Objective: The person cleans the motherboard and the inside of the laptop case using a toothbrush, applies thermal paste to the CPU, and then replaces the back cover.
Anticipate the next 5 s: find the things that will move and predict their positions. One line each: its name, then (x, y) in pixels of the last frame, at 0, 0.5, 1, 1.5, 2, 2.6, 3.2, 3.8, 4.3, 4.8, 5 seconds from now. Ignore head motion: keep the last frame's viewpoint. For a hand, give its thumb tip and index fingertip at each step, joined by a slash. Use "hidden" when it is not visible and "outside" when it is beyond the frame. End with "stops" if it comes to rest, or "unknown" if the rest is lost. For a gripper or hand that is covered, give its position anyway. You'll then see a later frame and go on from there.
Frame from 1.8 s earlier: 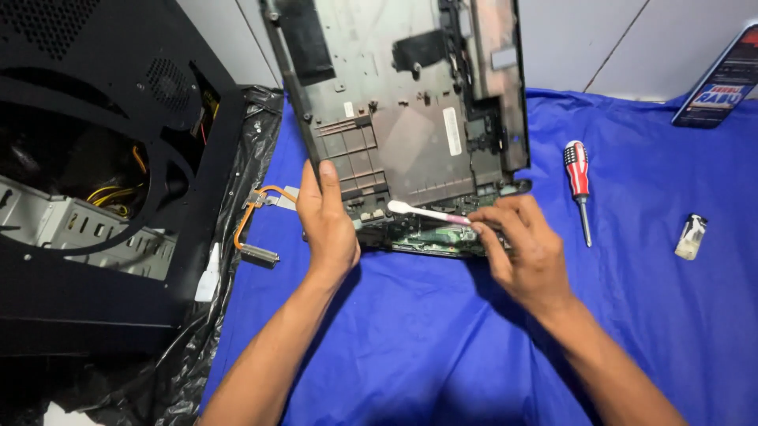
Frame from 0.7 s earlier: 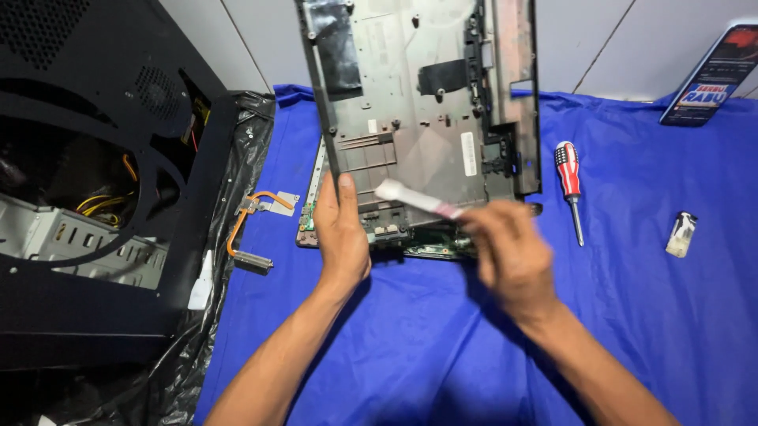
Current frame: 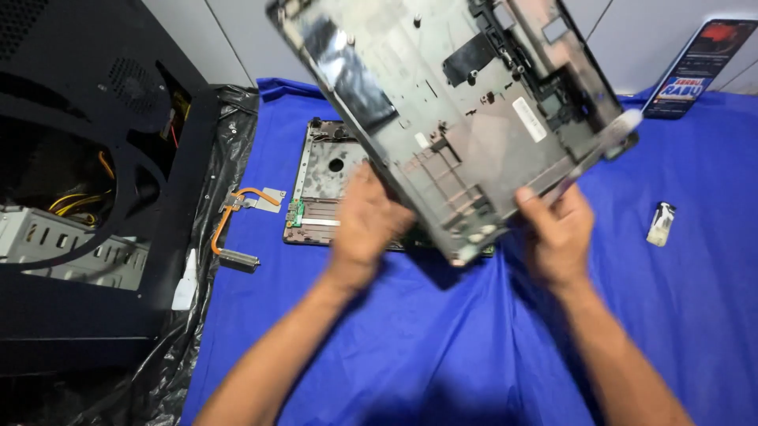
black laptop bottom cover: (456, 101) (429, 179) (363, 152) (362, 156) (378, 161) (380, 161) (389, 165) (389, 159) (407, 166) (425, 169) (445, 187)
pink and white toothbrush: (586, 160) (554, 168) (485, 203) (500, 196) (483, 213) (469, 223) (494, 229) (459, 234) (450, 238) (445, 227) (459, 215)
left hand: (388, 202)/(377, 158) (337, 198)/(354, 197) (288, 188)/(293, 183) (285, 188)/(287, 177) (296, 189)/(301, 180) (299, 191)/(306, 185) (306, 193)/(308, 182) (306, 183)/(312, 190) (317, 189)/(322, 197) (333, 197)/(337, 201) (342, 203)/(349, 202)
right hand: (527, 190)/(532, 181) (532, 190)/(537, 158) (499, 202)/(502, 201) (517, 194)/(522, 193) (498, 208)/(502, 205) (480, 220)/(484, 217) (513, 212)/(519, 221) (471, 224)/(481, 229) (461, 229)/(471, 231) (453, 221)/(464, 222) (471, 211)/(480, 208)

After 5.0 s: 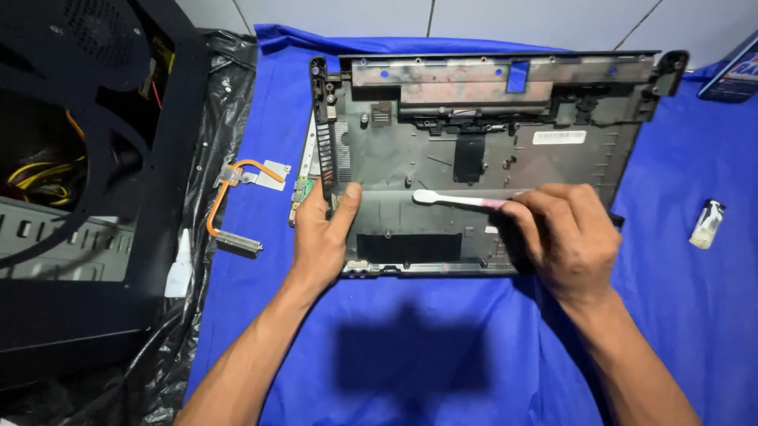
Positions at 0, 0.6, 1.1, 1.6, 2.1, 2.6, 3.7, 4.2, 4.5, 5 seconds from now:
black laptop bottom cover: (480, 169) (523, 207) (519, 212) (521, 208) (504, 202) (506, 200) (410, 111) (465, 91) (436, 110) (400, 92)
pink and white toothbrush: (491, 204) (476, 204) (467, 200) (464, 205) (455, 218) (445, 209) (522, 210) (579, 182) (597, 192) (458, 240)
left hand: (353, 181)/(361, 179) (365, 204)/(392, 190) (369, 210)/(394, 198) (365, 202)/(397, 192) (351, 201)/(373, 188) (358, 195)/(380, 179) (259, 177)/(295, 156) (380, 235)/(335, 173) (355, 194)/(358, 161) (289, 165)/(307, 148)
right hand: (508, 200)/(519, 197) (493, 203)/(502, 201) (506, 209)/(484, 205) (500, 210)/(480, 206) (493, 222)/(474, 220) (485, 219)/(464, 212) (487, 223)/(515, 205) (537, 191)/(569, 165) (563, 184)/(586, 169) (477, 238)/(474, 233)

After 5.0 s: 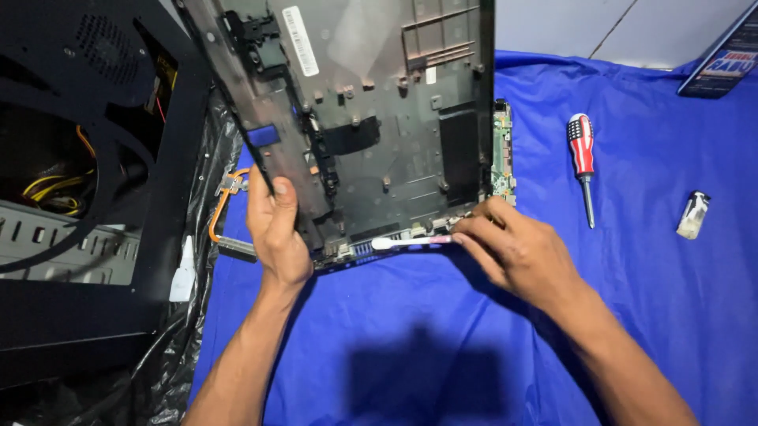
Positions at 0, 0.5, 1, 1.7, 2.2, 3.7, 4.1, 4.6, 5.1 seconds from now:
black laptop bottom cover: (373, 101) (346, 94) (354, 92) (421, 110) (398, 104) (399, 83) (496, 113) (375, 97) (351, 99)
pink and white toothbrush: (441, 239) (447, 234) (450, 229) (609, 166) (526, 172) (525, 179) (608, 220) (535, 181) (483, 202)
left hand: (271, 173)/(290, 156) (244, 170)/(259, 151) (252, 173)/(264, 151) (257, 192)/(284, 141) (279, 168)/(293, 183) (314, 190)/(303, 159) (317, 214)/(320, 153) (299, 181)/(309, 170) (286, 171)/(297, 181)
right hand: (459, 236)/(456, 232) (469, 232)/(466, 228) (485, 223)/(479, 220) (547, 180)/(559, 169) (560, 180)/(551, 171) (509, 202)/(532, 174) (546, 206)/(560, 168) (546, 194)/(556, 177) (500, 206)/(502, 199)

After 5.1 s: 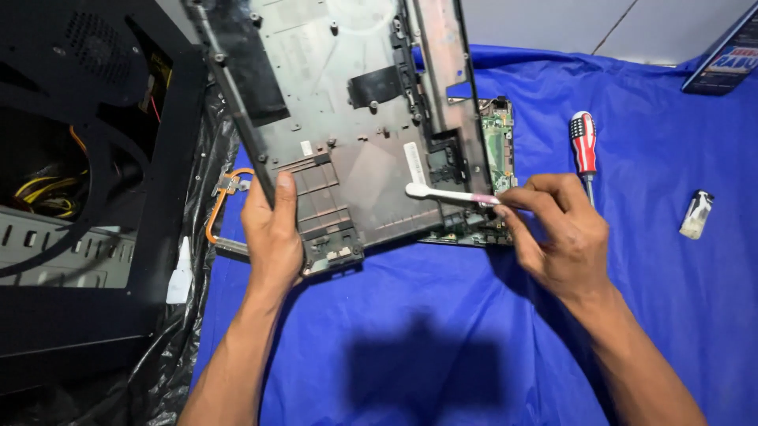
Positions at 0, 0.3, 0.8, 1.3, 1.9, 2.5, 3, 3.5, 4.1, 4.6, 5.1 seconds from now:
black laptop bottom cover: (349, 95) (386, 113) (429, 129) (450, 146) (432, 142) (416, 134) (441, 140) (397, 111) (461, 140) (454, 161) (504, 196)
pink and white toothbrush: (483, 199) (469, 214) (472, 215) (450, 216) (433, 240) (428, 244) (503, 182) (565, 166) (617, 163) (466, 202) (444, 195)
left hand: (283, 168)/(295, 178) (313, 176)/(329, 182) (349, 192)/(361, 175) (341, 199)/(372, 203) (314, 192)/(358, 188) (309, 187)/(343, 183) (326, 194)/(363, 201) (383, 233)/(384, 196) (302, 193)/(323, 166) (323, 183)/(347, 175) (361, 206)/(392, 195)
right hand: (501, 204)/(502, 196) (491, 219)/(493, 214) (492, 217)/(495, 206) (470, 219)/(469, 214) (454, 239)/(446, 238) (452, 250)/(443, 245) (538, 191)/(534, 179) (525, 195)/(532, 179) (592, 173)/(597, 134) (493, 215)/(483, 208) (474, 210)/(455, 200)

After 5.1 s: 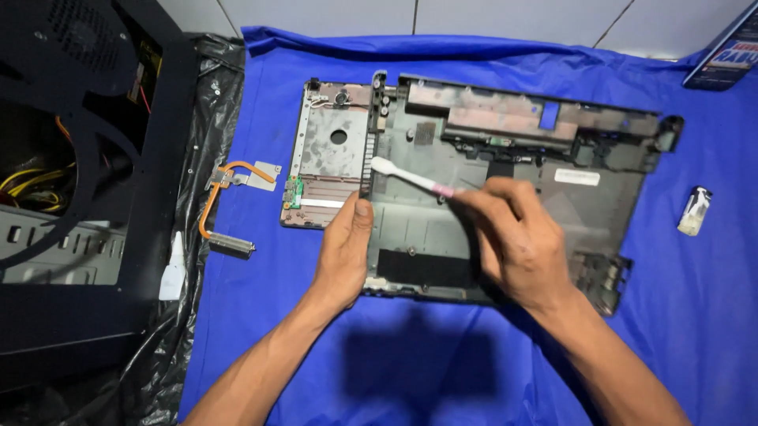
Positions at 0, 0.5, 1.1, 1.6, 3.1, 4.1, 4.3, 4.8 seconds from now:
black laptop bottom cover: (503, 192) (504, 191) (392, 23) outside stops
pink and white toothbrush: (443, 191) (460, 182) (639, 108) (577, 125) (548, 176) (623, 130) stops
copper heat pipe heatsink: (216, 188) (216, 188) (216, 188) (216, 188) (185, 202) (434, 159) (499, 109) (478, 157)
left hand: (359, 201)/(390, 190) (365, 199)/(392, 186) (207, 5)/outside outside/(305, 1) (207, 264)/(216, 230) (537, 163)/(506, 143) (553, 163)/(546, 159) (436, 128)/(439, 106)
right hand: (473, 206)/(455, 195) (495, 195)/(479, 183) (623, 153)/(643, 107) (600, 165)/(599, 119) (558, 191)/(565, 191) (504, 204)/(536, 143) (527, 183)/(542, 142) (526, 155)/(538, 103)

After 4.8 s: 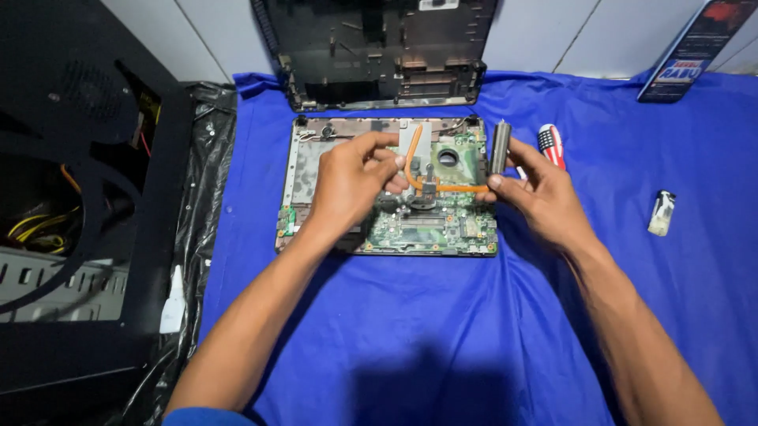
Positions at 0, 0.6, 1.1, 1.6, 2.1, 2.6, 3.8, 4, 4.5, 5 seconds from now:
red and white screwdriver: (553, 154) (553, 154) (553, 154) (553, 154) (555, 160) (556, 165) (465, 158) (464, 161) (468, 158) (461, 165)
left hand: (402, 163)/(404, 143) (400, 158)/(402, 162) (398, 169)/(401, 172) (404, 177)/(404, 170) (417, 205)/(424, 199) (415, 207)/(433, 196) (414, 207)/(437, 198) stops
right hand: (487, 181)/(494, 134) (481, 166)/(495, 145) (482, 170)/(491, 156) (478, 167)/(491, 151) (511, 157)/(534, 127) (547, 160)/(561, 130) (474, 159)/(493, 109) (472, 165)/(485, 115) (477, 165)/(498, 113) (479, 163)/(480, 126)

